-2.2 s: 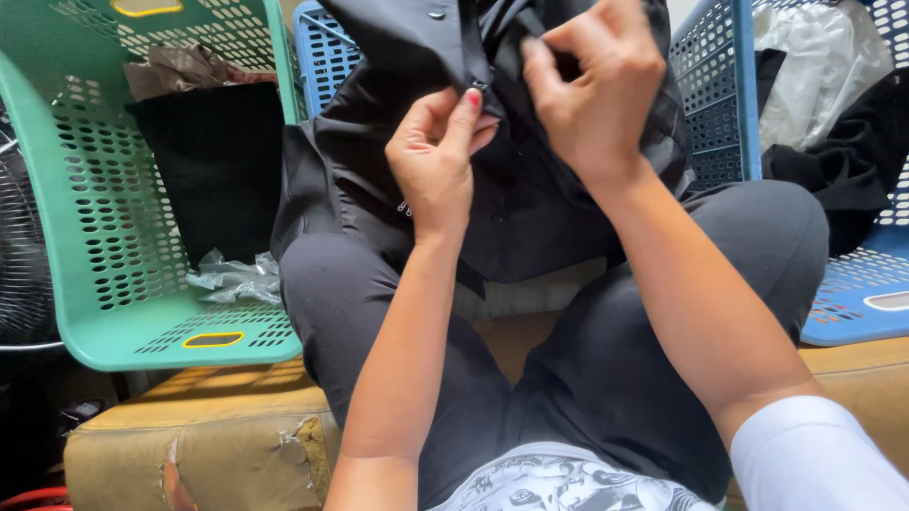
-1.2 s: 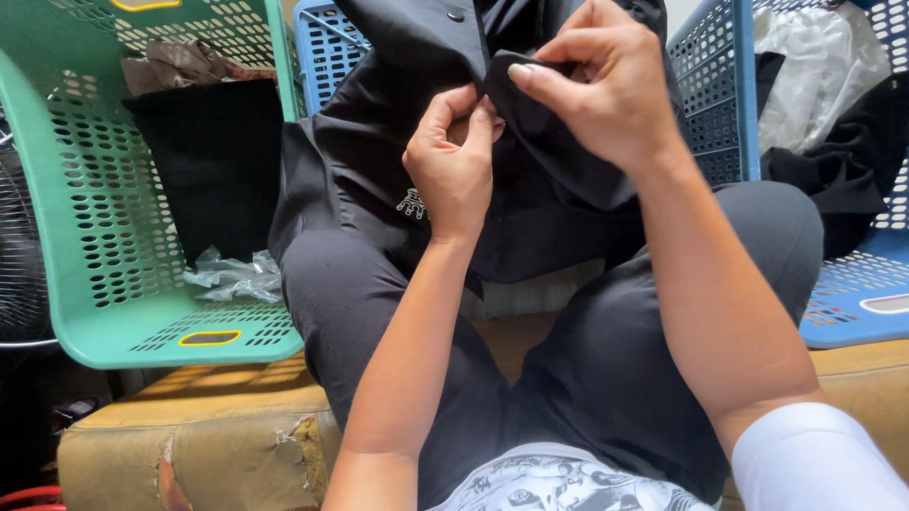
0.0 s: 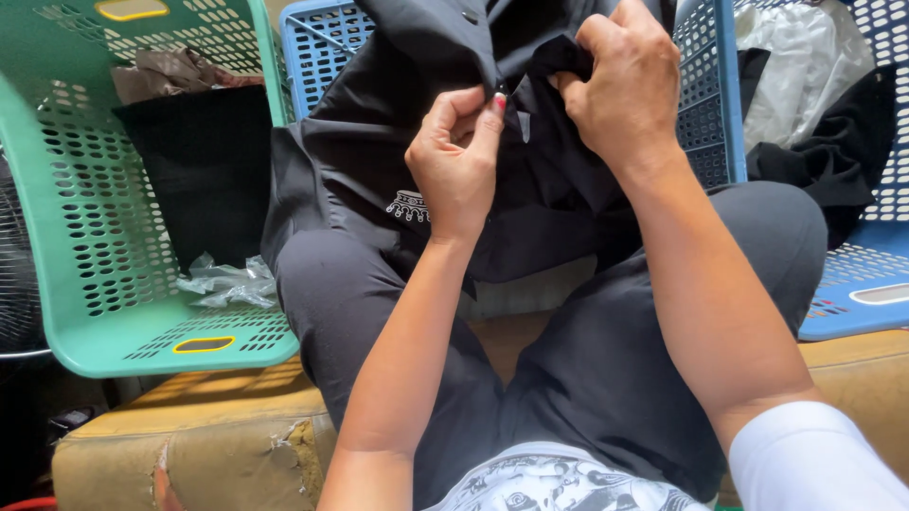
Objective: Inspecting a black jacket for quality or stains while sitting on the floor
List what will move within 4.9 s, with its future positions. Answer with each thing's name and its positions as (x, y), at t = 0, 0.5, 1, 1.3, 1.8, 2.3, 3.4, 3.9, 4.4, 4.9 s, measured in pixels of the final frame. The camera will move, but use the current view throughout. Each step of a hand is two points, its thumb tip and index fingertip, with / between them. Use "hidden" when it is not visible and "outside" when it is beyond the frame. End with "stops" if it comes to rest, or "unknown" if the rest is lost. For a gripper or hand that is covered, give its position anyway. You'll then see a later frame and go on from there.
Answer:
black button-up jacket: (511, 159) (521, 159) (509, 159) (510, 163) (498, 159) (504, 159) (500, 171) (495, 174) (489, 178) (490, 170)
left hand: (500, 105)/(488, 97) (508, 109)/(501, 98) (504, 111)/(498, 94) (500, 112)/(496, 97) (475, 102)/(469, 88) (493, 109)/(488, 96) (490, 131)/(489, 127) (478, 132)/(474, 121) (480, 141)/(475, 132) (468, 128)/(462, 117)
right hand: (565, 78)/(579, 58) (540, 100)/(538, 85) (533, 110)/(531, 102) (520, 95)/(520, 81) (545, 72)/(546, 72) (521, 100)/(520, 95) (506, 123)/(506, 111) (507, 122)/(502, 109) (500, 135)/(504, 122) (493, 120)/(493, 108)

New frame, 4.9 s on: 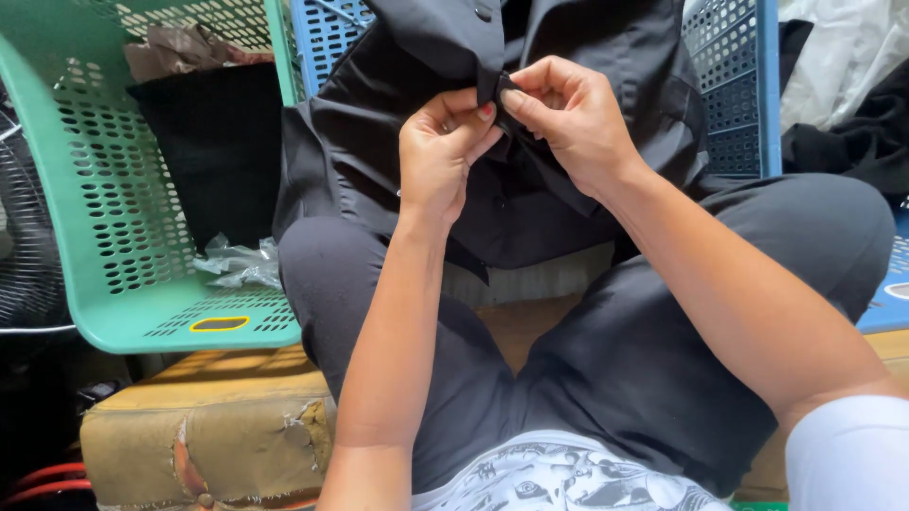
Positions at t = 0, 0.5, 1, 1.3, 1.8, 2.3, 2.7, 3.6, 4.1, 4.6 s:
black button-up jacket: (506, 156) (498, 147) (496, 148) (501, 147) (499, 137) (499, 137) (498, 141) (541, 141) (536, 143) (528, 139)
left hand: (485, 113)/(479, 101) (440, 137)/(425, 122) (492, 113)/(438, 99) (486, 121)/(429, 116) (439, 107)/(426, 77) (448, 96)/(437, 41) (471, 104)/(474, 57) (529, 88)/(503, 62) (515, 87)/(498, 49) (506, 85)/(503, 57)
right hand: (510, 104)/(510, 92) (560, 137)/(521, 108) (531, 148)/(519, 126) (518, 112)/(568, 98) (545, 60)/(555, 59) (558, 46)/(571, 11) (515, 79)/(511, 96) (547, 49)/(570, 29) (536, 64)/(571, 30) (537, 69)/(564, 20)

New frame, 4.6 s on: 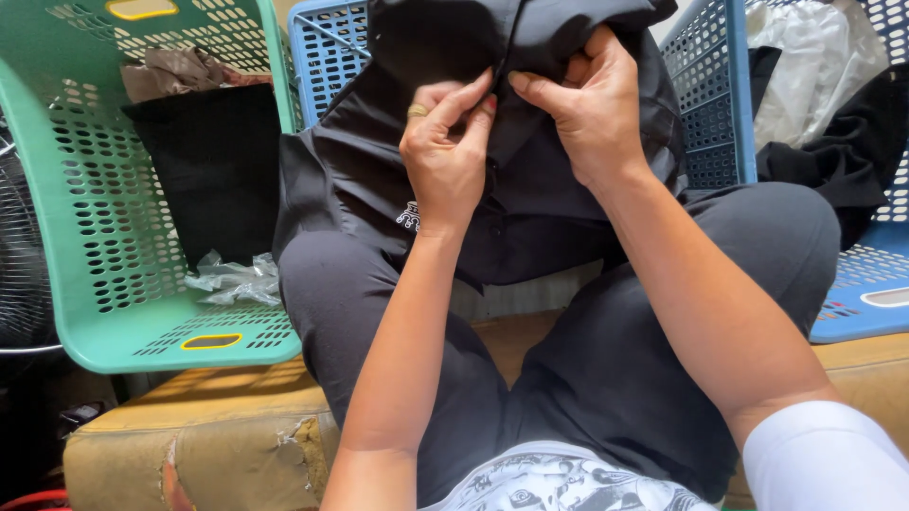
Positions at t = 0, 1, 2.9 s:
black button-up jacket: (514, 153) (506, 156) (497, 145)
left hand: (491, 102)/(488, 75) (486, 106)/(484, 83) (417, 192)/(356, 137)
right hand: (521, 86)/(545, 40) (507, 91)/(516, 83) (508, 64)/outside

